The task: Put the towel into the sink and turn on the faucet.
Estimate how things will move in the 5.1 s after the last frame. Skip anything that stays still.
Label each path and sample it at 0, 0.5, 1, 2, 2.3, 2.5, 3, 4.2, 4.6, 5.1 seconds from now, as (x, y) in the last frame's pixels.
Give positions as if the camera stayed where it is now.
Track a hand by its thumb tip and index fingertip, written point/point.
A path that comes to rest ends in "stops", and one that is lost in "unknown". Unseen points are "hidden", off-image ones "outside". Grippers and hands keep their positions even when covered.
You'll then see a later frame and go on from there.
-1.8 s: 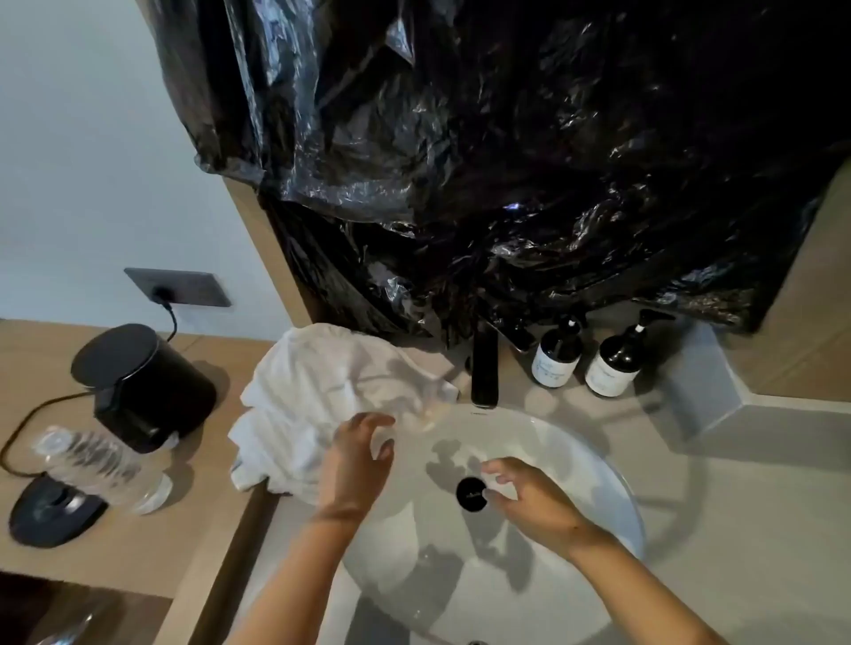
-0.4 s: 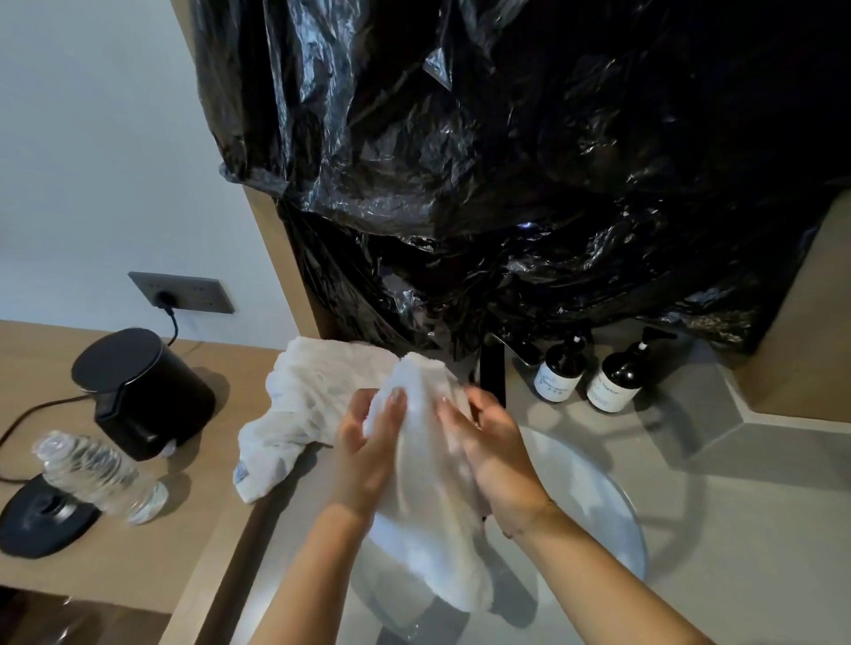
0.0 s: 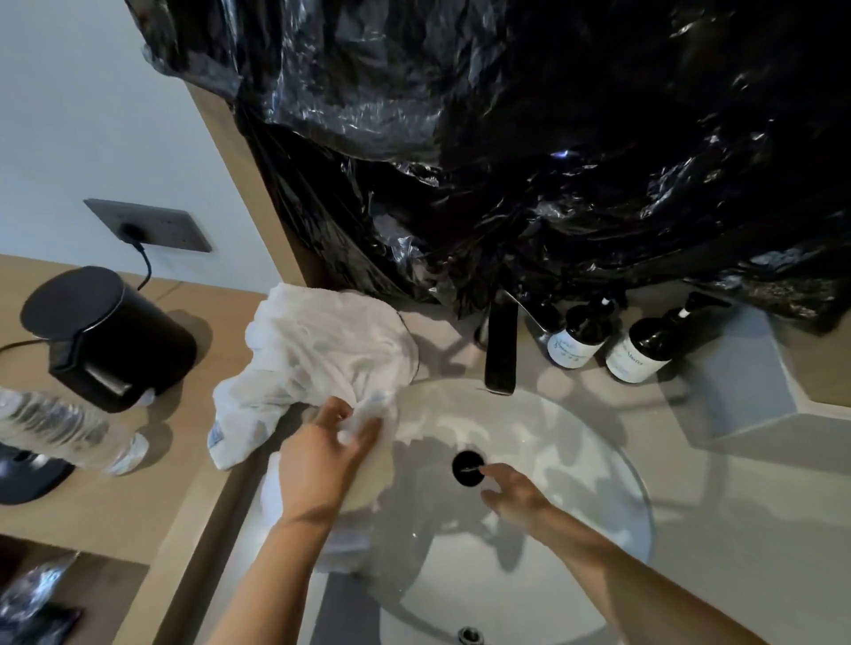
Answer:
small white towel: (339, 485) (347, 495) (336, 505) (455, 488) (469, 502) (485, 497) (529, 392) (488, 479) (485, 477) (479, 480)
left hand: (377, 414)/(351, 428) (381, 429)/(362, 435) (397, 437)/(377, 437) (463, 460)/(445, 467) (473, 446)/(476, 446) (474, 404)/(479, 415) (492, 258)/(472, 287) (437, 432)/(436, 430) (437, 467)/(440, 446) (450, 430)/(456, 412)
right hand: (487, 494)/(485, 474) (452, 513)/(468, 476) (503, 453)/(494, 451) (520, 435)/(501, 456) (526, 457)/(527, 479) (563, 412)/(561, 441) (694, 274)/(710, 338) (555, 421)/(556, 434) (529, 492)/(528, 455) (634, 363)/(699, 346)

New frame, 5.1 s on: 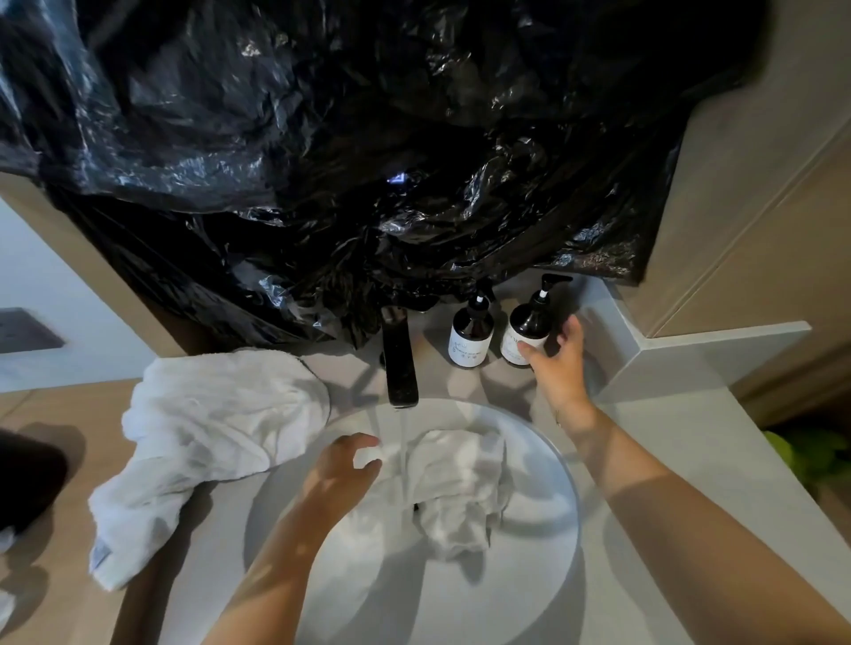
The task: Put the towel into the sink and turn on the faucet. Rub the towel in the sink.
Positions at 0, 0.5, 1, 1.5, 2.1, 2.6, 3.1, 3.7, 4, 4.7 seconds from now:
dark pump bottle with white label: (528, 331) (527, 358) (495, 488) (506, 531) (505, 537) (495, 542) (505, 501) (523, 356) (515, 338) (515, 339)
left hand: (374, 458)/(377, 439) (374, 449)/(381, 430) (388, 417)/(400, 400) (418, 416)/(426, 413) (371, 423)/(417, 437) (376, 443)/(408, 450) (377, 479)/(382, 458) (405, 460)/(414, 460) (400, 467)/(410, 468) (388, 533)/(384, 493)
right hand: (519, 346)/(565, 318) (496, 360)/(533, 341) (493, 491)/(475, 451) (489, 534)/(463, 475) (452, 534)/(453, 498) (442, 538)/(440, 508) (475, 509)/(490, 460) (498, 360)/(525, 336) (487, 351)/(539, 321) (430, 500)/(456, 450)

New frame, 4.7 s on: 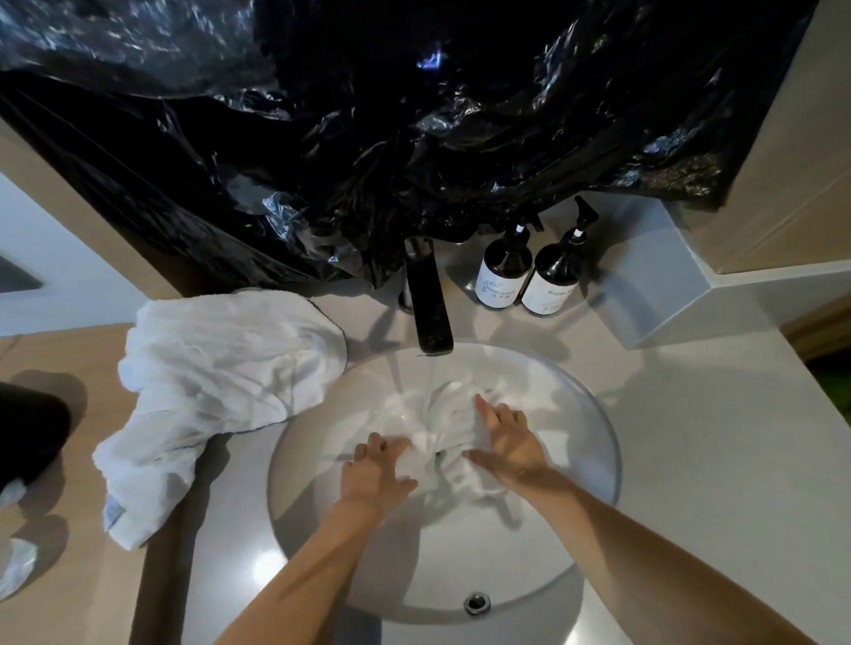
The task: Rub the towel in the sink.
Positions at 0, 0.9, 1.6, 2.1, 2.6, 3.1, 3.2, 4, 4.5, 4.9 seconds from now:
small white towel: (445, 446) (476, 434) (433, 450) (420, 456) (431, 453) (432, 465) (431, 462) (447, 444) (433, 454) (442, 437)
left hand: (413, 477)/(406, 438) (426, 434)/(407, 463) (409, 466)/(388, 440) (400, 447)/(402, 452) (404, 444)/(406, 431) (430, 500)/(407, 430) (430, 490)/(408, 438) (408, 403)/(412, 408) (434, 446)/(413, 422) (419, 405)/(420, 421)
right hand: (457, 446)/(480, 396) (502, 372)/(527, 404) (439, 435)/(446, 427) (442, 459)/(432, 436) (448, 456)/(442, 420) (436, 467)/(431, 440) (438, 454)/(433, 441) (466, 439)/(463, 408) (432, 457)/(441, 440) (448, 400)/(451, 399)

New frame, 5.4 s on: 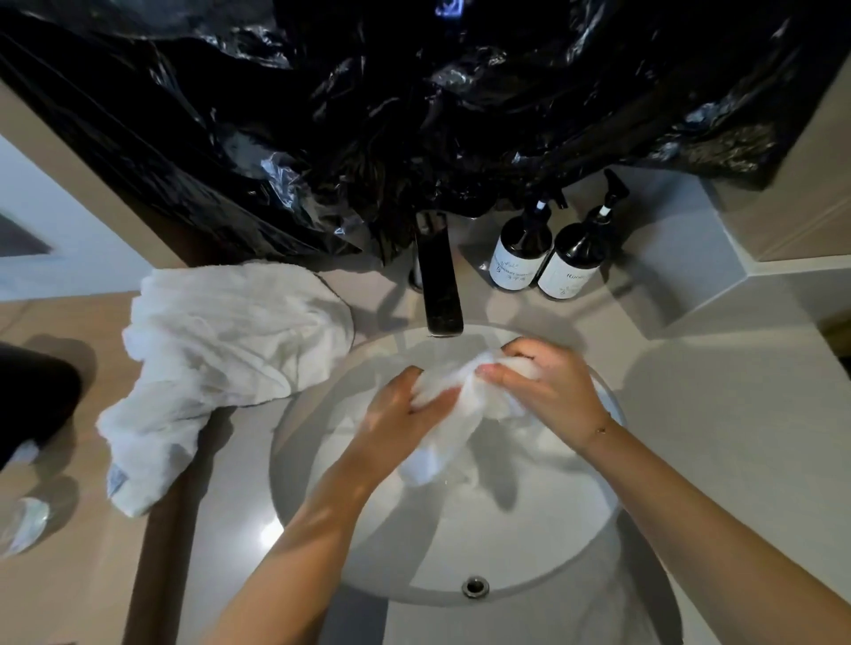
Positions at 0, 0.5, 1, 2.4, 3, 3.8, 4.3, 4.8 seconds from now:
small white towel: (459, 412) (439, 443) (438, 437) (444, 451) (478, 439) (437, 444) (438, 435) (471, 410)
left hand: (454, 390)/(432, 396) (440, 445)/(422, 417) (422, 406)/(417, 414) (436, 477)/(422, 431) (486, 439)/(451, 439) (420, 454)/(418, 425) (428, 421)/(424, 425) (463, 427)/(432, 436)
right hand: (477, 366)/(501, 371) (445, 437)/(448, 411) (453, 416)/(450, 413) (455, 444)/(464, 442) (484, 402)/(491, 408) (454, 461)/(453, 415) (442, 430)/(447, 417) (487, 359)/(494, 363)

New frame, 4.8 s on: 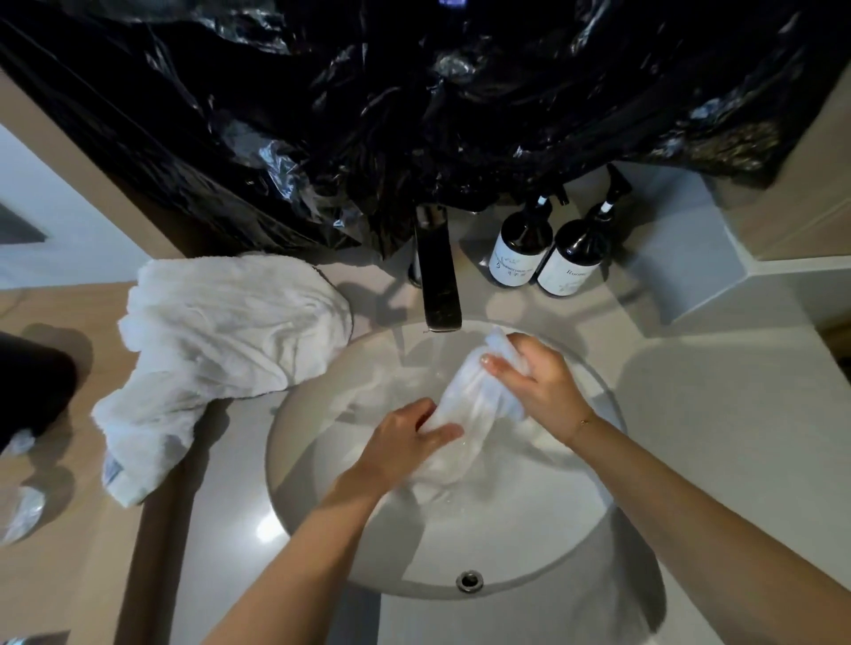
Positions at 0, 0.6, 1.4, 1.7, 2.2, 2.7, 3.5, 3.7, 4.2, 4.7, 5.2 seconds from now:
small white towel: (468, 406) (447, 425) (449, 421) (493, 402) (434, 436) (440, 434) (461, 429) (444, 432) (445, 430) (441, 433) (477, 416)
left hand: (459, 423)/(429, 431) (408, 398)/(393, 412) (436, 410)/(414, 418) (460, 398)/(443, 443) (412, 431)/(397, 397) (425, 443)/(419, 420) (445, 381)/(430, 418) (427, 412)/(413, 423) (414, 411)/(416, 432) (441, 404)/(431, 408) (446, 421)/(416, 441)
right hand: (485, 355)/(492, 359) (471, 393)/(500, 396) (458, 374)/(467, 397) (504, 340)/(522, 376) (458, 428)/(465, 386) (460, 430)/(453, 415) (490, 384)/(499, 397) (459, 413)/(468, 406) (459, 400)/(459, 409) (440, 400)/(439, 411) (498, 352)/(509, 380)

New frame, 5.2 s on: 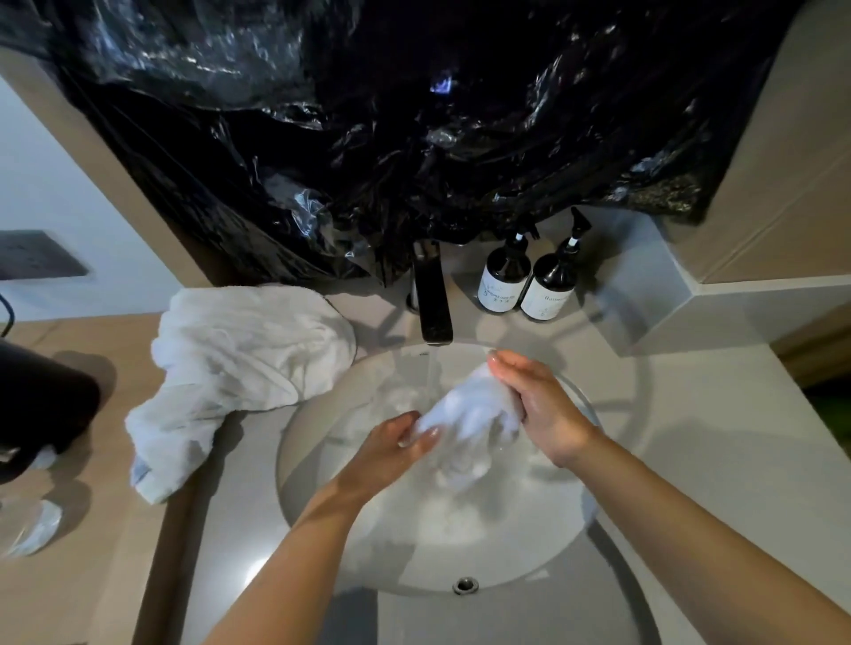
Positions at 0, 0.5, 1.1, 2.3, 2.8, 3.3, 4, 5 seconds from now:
small white towel: (468, 419) (468, 421) (435, 459) (464, 417) (434, 455) (432, 448) (442, 455) (433, 460)
left hand: (442, 426)/(415, 448) (428, 369)/(400, 400) (428, 455)/(415, 453) (434, 356)/(419, 379) (416, 455)/(407, 458) (407, 437)/(403, 429) (407, 396)/(405, 380) (427, 476)/(413, 434)
right hand: (484, 358)/(495, 385) (519, 366)/(533, 396) (444, 462)/(442, 457) (501, 350)/(502, 375) (439, 454)/(452, 466) (453, 439)/(454, 416) (466, 288)/(463, 240) (438, 466)/(450, 452)

